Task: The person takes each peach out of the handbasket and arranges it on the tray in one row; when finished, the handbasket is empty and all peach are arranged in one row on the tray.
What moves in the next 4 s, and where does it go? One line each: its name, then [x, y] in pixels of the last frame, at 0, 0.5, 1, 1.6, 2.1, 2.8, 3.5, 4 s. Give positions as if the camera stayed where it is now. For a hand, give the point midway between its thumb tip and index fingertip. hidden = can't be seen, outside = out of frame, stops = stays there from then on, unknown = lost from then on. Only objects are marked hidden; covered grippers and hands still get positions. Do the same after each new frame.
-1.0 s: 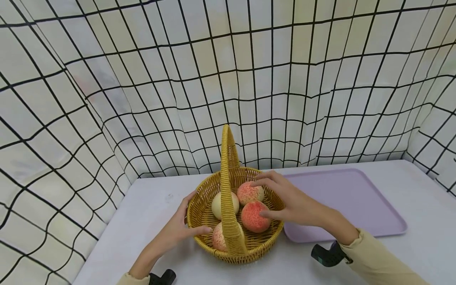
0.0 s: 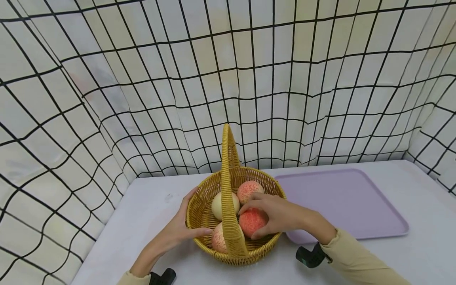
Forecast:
red and cream peach: [253, 222] [253, 221] [287, 182] [300, 195] [298, 196] [296, 197] [295, 198] [293, 195]
right hand: [235, 226] [236, 224] [270, 183] [284, 194] [282, 197] [281, 197] [279, 199] [278, 194]

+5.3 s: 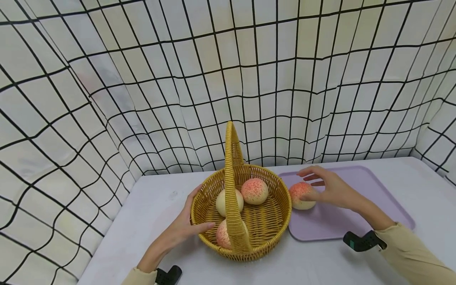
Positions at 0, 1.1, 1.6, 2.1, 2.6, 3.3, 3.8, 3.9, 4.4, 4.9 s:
speckled pink peach: [254, 191] [254, 192] [252, 195] [252, 198] [303, 171] [339, 192] [332, 195] stops
right hand: [289, 185] [239, 192] [239, 196] [237, 199] [288, 170] [323, 189] [317, 193] [317, 192] [316, 191] [307, 180]

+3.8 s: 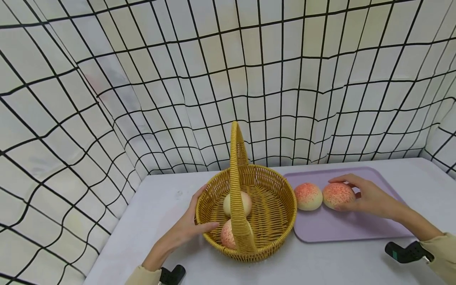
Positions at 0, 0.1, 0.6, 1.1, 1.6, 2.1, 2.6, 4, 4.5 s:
pink blushed peach: [231, 235] [231, 235] [231, 235] [231, 235] [231, 235] [231, 235] [233, 235] [358, 181] [372, 185]
right hand: [323, 194] [323, 193] [322, 192] [313, 180] [245, 204] [221, 235] [220, 234] [342, 178] [356, 181]

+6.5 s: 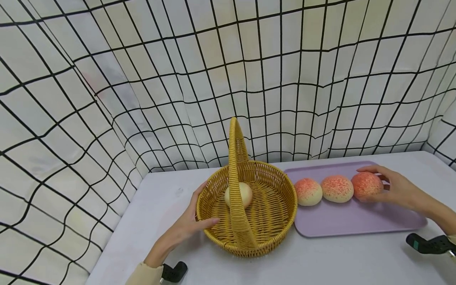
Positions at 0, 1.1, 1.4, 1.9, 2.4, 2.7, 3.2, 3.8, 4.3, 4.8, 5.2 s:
pale cream peach: [238, 195] [238, 195] [238, 195] [238, 195] [234, 198] [234, 199] [233, 203] [237, 198] [319, 169] [394, 173] [404, 182]
right hand: [349, 183] [252, 154] [227, 180] [223, 190] [224, 198] [223, 200] [222, 207] [225, 203] [300, 173] [374, 174] [382, 180]

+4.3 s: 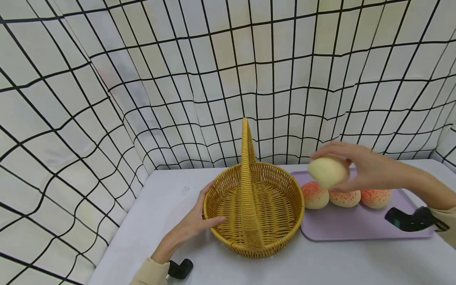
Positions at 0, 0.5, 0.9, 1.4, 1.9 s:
pale cream peach: [328, 172] [404, 180] [413, 189] [404, 192] [397, 192]
right hand: [309, 176] [382, 179] [390, 187] [384, 190] [379, 190]

